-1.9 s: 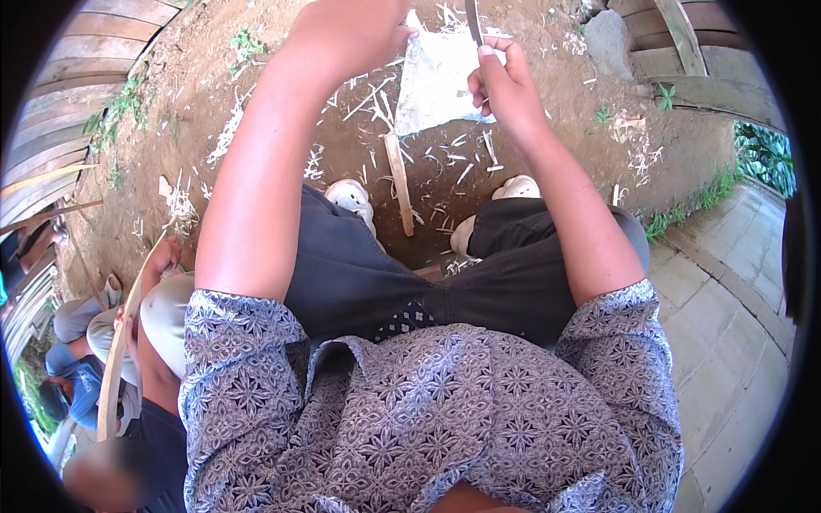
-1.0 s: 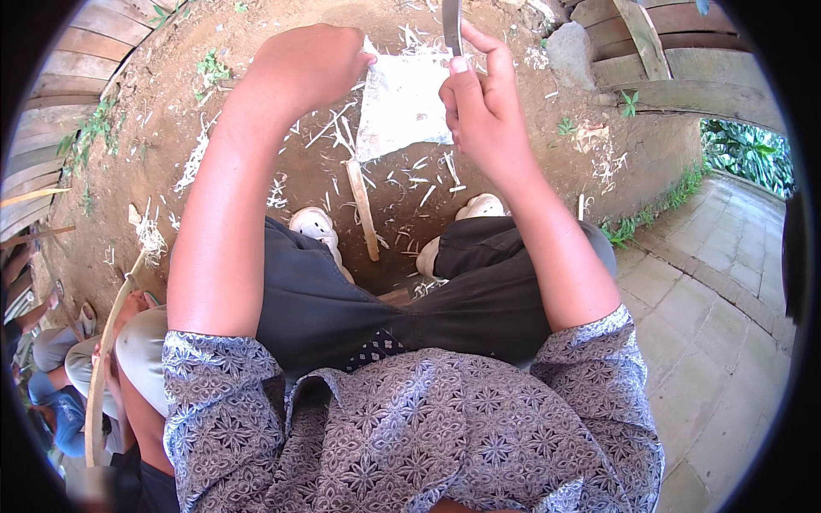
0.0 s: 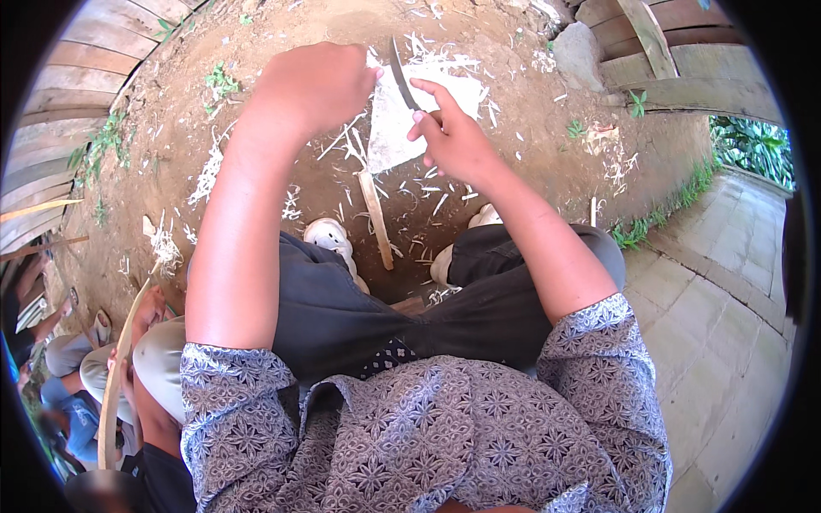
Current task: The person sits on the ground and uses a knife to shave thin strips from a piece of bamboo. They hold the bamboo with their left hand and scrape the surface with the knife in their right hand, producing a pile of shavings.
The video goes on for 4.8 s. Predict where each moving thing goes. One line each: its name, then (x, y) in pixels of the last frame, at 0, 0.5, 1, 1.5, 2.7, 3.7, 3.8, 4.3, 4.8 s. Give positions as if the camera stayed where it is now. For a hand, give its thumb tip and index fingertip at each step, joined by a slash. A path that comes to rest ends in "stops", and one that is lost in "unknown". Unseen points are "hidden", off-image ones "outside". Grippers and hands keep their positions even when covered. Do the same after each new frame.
metal-bladed knife: (407, 92) (417, 44) (442, 35) (460, 40) (458, 37) (402, 98) (395, 100) (397, 96) (449, 48)
short pale bamboo piece: (373, 60) (382, 59) (379, 56) (374, 60) (361, 73) (357, 94) (360, 94) (367, 83) (369, 68)
left hand: (375, 68)/(341, 72) (379, 67)/(351, 67) (379, 67)/(348, 68) (374, 68)/(343, 70) (362, 76)/(326, 81) (348, 94)/(324, 91) (355, 95)/(328, 93) (373, 90)/(330, 95) (375, 63)/(335, 74)
right hand: (419, 114)/(412, 89) (430, 87)/(425, 59) (445, 68)/(446, 40) (438, 78)/(440, 53) (458, 50)/(459, 24) (417, 121)/(409, 102) (412, 119)/(406, 106) (409, 117)/(411, 112) (448, 79)/(451, 54)

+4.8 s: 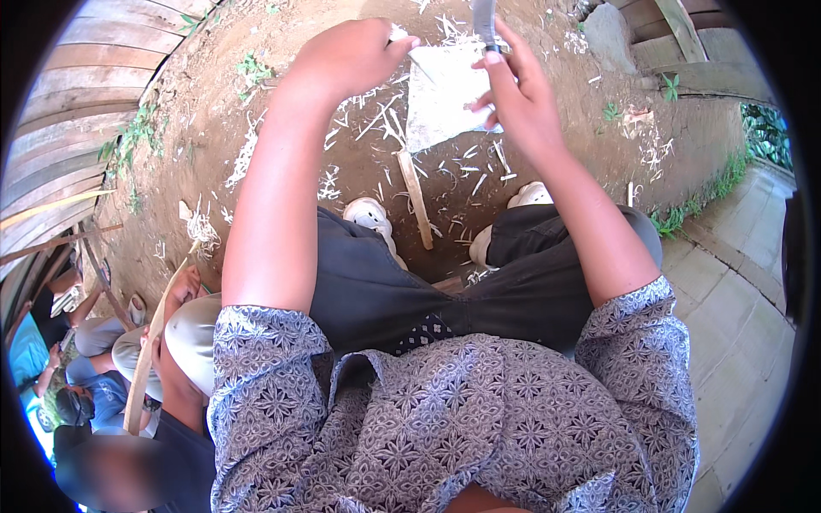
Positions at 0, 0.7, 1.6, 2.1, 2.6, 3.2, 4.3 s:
metal-bladed knife: (486, 28) (521, 29) (527, 16) (453, 88) (492, 19) (459, 95) (458, 90)
short pale bamboo piece: (408, 47) (429, 72) (418, 67) (426, 62) (418, 63) (433, 62) (428, 60)
left hand: (413, 43)/(374, 54) (439, 67)/(399, 63) (419, 58)/(390, 64) (428, 57)/(394, 58) (424, 50)/(386, 55) (442, 47)/(399, 52) (420, 44)/(385, 48)
right hand: (487, 58)/(488, 34) (516, 83)/(515, 49) (512, 75)/(512, 36) (462, 115)/(465, 94) (496, 69)/(490, 44) (471, 108)/(477, 75) (469, 114)/(471, 93)

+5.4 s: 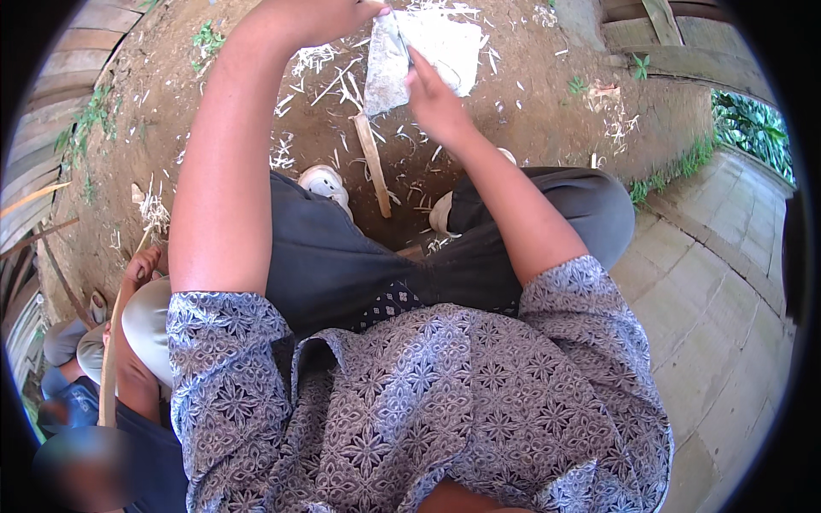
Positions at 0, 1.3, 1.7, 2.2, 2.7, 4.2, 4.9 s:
metal-bladed knife: (405, 46) (422, 11) outside (393, 50) (393, 35) (390, 44) (387, 49)
short pale bamboo piece: (389, 26) (360, 28) (359, 29) (367, 16) (363, 21) (368, 24) (358, 22)
left hand: (373, 8)/(348, 9) (343, 4)/(315, 7) (341, 1)/(308, 7) (356, 4)/(323, 9) (355, 2)/(322, 8) outside/(326, 5) outside/(320, 2)
right hand: (422, 70)/(429, 40) (418, 33)/(413, 17) (480, 5)/outside (406, 59)/(415, 47) (405, 63)/(405, 55) (396, 66)/(401, 52) (394, 69)/(401, 58)

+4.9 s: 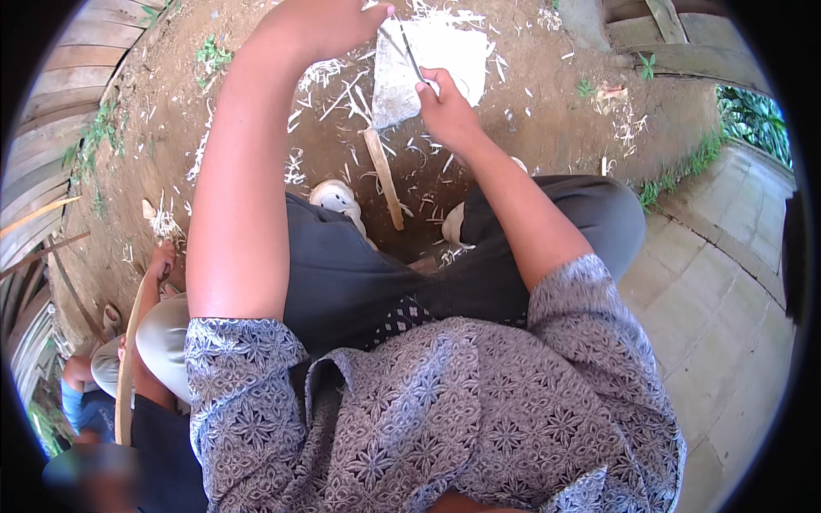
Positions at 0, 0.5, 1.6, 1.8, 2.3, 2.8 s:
metal-bladed knife: (413, 60) (407, 47) (417, 72) (443, 21) (453, 24) (415, 60)
short pale bamboo piece: (386, 33) (379, 37) (378, 27) (374, 27) (391, 32) (371, 15)
left hand: (385, 5)/(347, 11) (366, 21)/(332, 24) (371, 41)/(346, 40) (366, 38)/(339, 38) (385, 32)/(354, 32) (367, 25)/(341, 25)
right hand: (421, 81)/(427, 69) (418, 77)/(422, 63) (430, 76)/(436, 65) (428, 56)/(427, 44) (440, 46)/(444, 34) (422, 77)/(418, 81)

